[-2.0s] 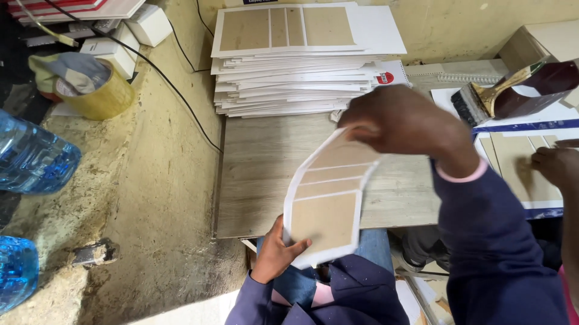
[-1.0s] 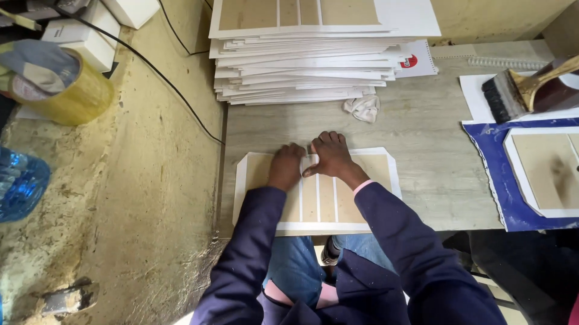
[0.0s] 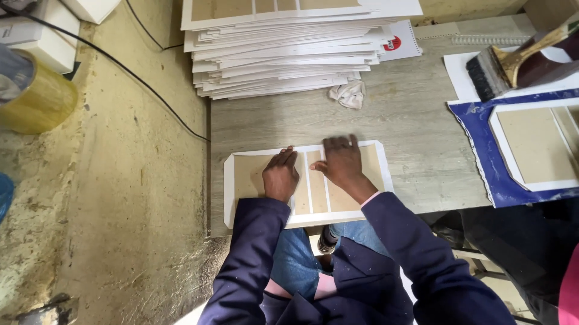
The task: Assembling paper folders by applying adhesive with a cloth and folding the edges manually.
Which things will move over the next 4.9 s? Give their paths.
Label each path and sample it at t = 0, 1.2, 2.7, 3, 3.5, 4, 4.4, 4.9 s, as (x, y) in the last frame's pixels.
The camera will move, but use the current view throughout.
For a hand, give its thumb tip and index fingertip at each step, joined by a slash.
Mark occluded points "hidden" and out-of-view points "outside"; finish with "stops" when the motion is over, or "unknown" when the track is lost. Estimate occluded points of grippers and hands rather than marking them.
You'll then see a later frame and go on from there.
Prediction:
white paper folder cover with brown cardboard panels: (309, 186) (310, 187) (311, 189) (309, 192) (314, 216) (313, 200) (312, 195) (315, 196)
crumpled white cloth: (347, 95) (303, 143) (229, 144) (229, 154) (288, 105) stops
left hand: (291, 162)/(296, 154) (272, 159)/(273, 153) (283, 168)/(278, 169) (283, 173)/(277, 177) (257, 231)/(252, 234) (250, 152)/(256, 149) (255, 131)/(255, 128) (265, 127)/(263, 123)
right hand: (310, 165)/(327, 148) (312, 160)/(315, 159) (241, 155)/(242, 156) (250, 164)/(242, 155) (329, 178)/(348, 174) (323, 120)/(318, 119) (337, 113)/(335, 111) (351, 114)/(347, 117)

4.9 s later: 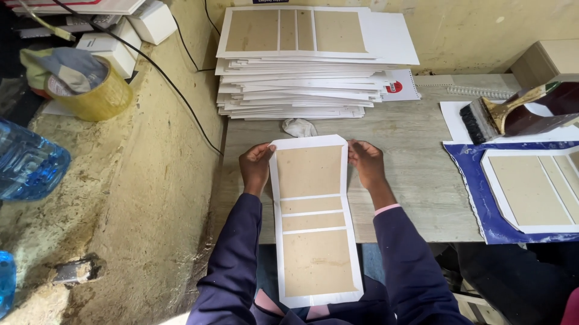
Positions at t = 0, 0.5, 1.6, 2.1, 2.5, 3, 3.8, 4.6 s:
white paper folder cover with brown cardboard panels: (313, 213) (316, 217) (317, 220) (317, 220) (317, 220) (315, 219) (321, 208) (324, 228)
crumpled white cloth: (299, 128) (299, 128) (299, 128) (299, 128) (299, 128) (318, 144) (361, 135) (361, 135)
left hand: (273, 146)/(272, 143) (275, 156)/(274, 148) (278, 158)/(280, 154) (286, 170)/(286, 159) (286, 171)/(285, 159) (281, 173)/(282, 166) (222, 249)/(237, 271) (277, 161)/(277, 152)
right hand: (351, 141)/(348, 144) (346, 144)/(348, 154) (294, 170)/(302, 151) (298, 171)/(301, 165) (310, 165)/(323, 168) (328, 162)/(322, 160) (287, 266)/(295, 267) (353, 161)/(349, 161)

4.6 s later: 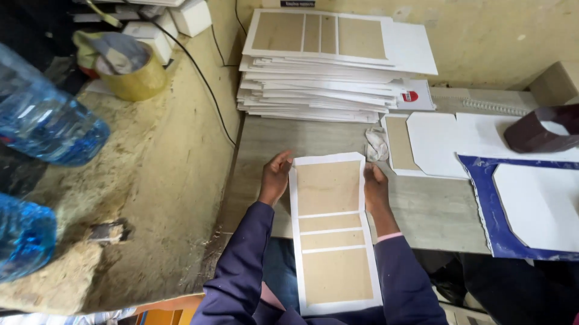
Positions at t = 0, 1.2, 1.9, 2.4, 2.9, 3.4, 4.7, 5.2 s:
white paper folder cover with brown cardboard panels: (331, 230) (326, 225) (320, 223) (319, 225) (320, 223) (320, 219) (321, 110) (318, 175)
crumpled white cloth: (376, 144) (376, 144) (376, 144) (376, 144) (376, 144) (308, 148) (393, 183) (389, 184)
left hand: (291, 160)/(291, 152) (287, 161)/(287, 157) (289, 152)/(292, 151) (297, 173)/(296, 168) (300, 170)/(302, 161) (303, 168)/(306, 163) (318, 163)/(304, 105) (306, 184)/(297, 165)
right hand: (365, 167)/(361, 167) (363, 151)/(360, 160) (355, 157)/(351, 154) (305, 170)/(313, 161) (321, 174)/(333, 166) (307, 161)/(306, 161) (388, 193)/(391, 192) (385, 187)/(387, 179)

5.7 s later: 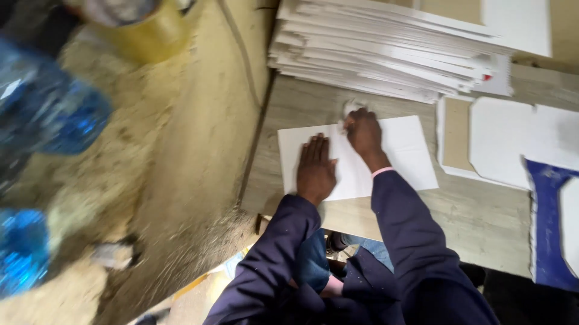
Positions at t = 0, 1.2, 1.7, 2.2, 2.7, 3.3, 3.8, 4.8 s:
crumpled white cloth: (353, 113) hidden (345, 170) (339, 175) (332, 148) (350, 134) (378, 194) (460, 227)
left hand: (336, 159)/(327, 140) (336, 159)/(329, 142) (325, 161)/(327, 144) (323, 159)/(323, 143) (323, 159)/(323, 143) (327, 167)/(324, 148) (352, 173)/(343, 150) (355, 178)/(347, 156)
right hand: (349, 123)/(350, 124) (550, 295)/(561, 286) (349, 167)/(348, 168) (342, 185)/(340, 185) (338, 157)/(338, 160) (355, 140)/(353, 142) (374, 200)/(375, 198) (477, 241)/(478, 228)

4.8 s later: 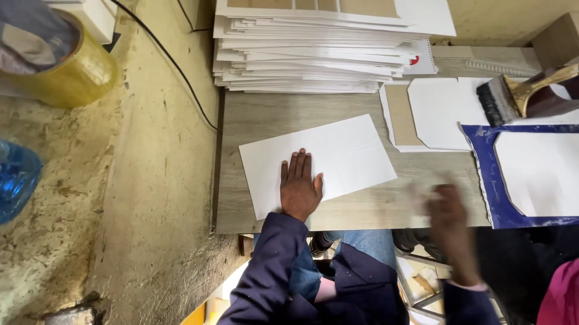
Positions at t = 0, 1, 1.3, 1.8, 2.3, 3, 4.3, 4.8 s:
crumpled white cloth: (420, 197) (353, 147) (367, 139) (367, 131) (351, 127) (362, 133) (264, 164) (270, 176)
left hand: (321, 174)/(308, 155) (316, 170)/(309, 152) (317, 170)/(310, 152) (317, 171)/(309, 153) (318, 169)/(311, 152) (315, 169)/(309, 152) (333, 180)/(332, 176) (333, 195)/(332, 193)
right hand: (439, 206)/(436, 194) (353, 150)/(356, 152) (363, 144)/(364, 144) (361, 134)/(362, 133) (349, 127)/(351, 126) (355, 142)/(352, 141) (264, 164)/(264, 163) (274, 179)/(272, 173)

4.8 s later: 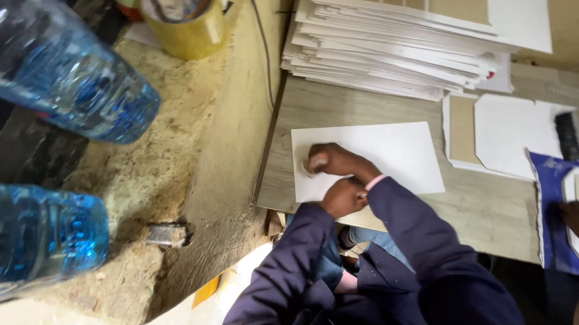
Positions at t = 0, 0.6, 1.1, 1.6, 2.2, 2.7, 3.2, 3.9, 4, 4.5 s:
white paper folder cover with brown cardboard panels: (366, 162) (364, 162) (363, 162) (363, 160) (361, 164) (366, 161) (364, 162) (364, 177) (364, 202) outside
crumpled white cloth: (310, 166) (344, 144) (364, 181) (350, 190) (417, 144) (384, 173) (377, 162) (279, 183) (276, 181) (284, 183)
left hand: (369, 197)/(369, 195) (319, 162)/(314, 146) (322, 161)/(314, 143) (323, 160)/(314, 142) (322, 163)/(314, 145) (319, 164)/(317, 146) (316, 163)/(316, 148) (280, 175)/(279, 166) (279, 173)/(278, 167) (288, 177)/(284, 170)
right hand: (314, 170)/(313, 164) (347, 146)/(346, 144) (363, 182)/(360, 181) (349, 192)/(348, 195) (418, 145)/(421, 144) (390, 176)/(390, 173) (378, 171)/(374, 168) (331, 235)/(338, 192) (351, 247)/(343, 215) outside

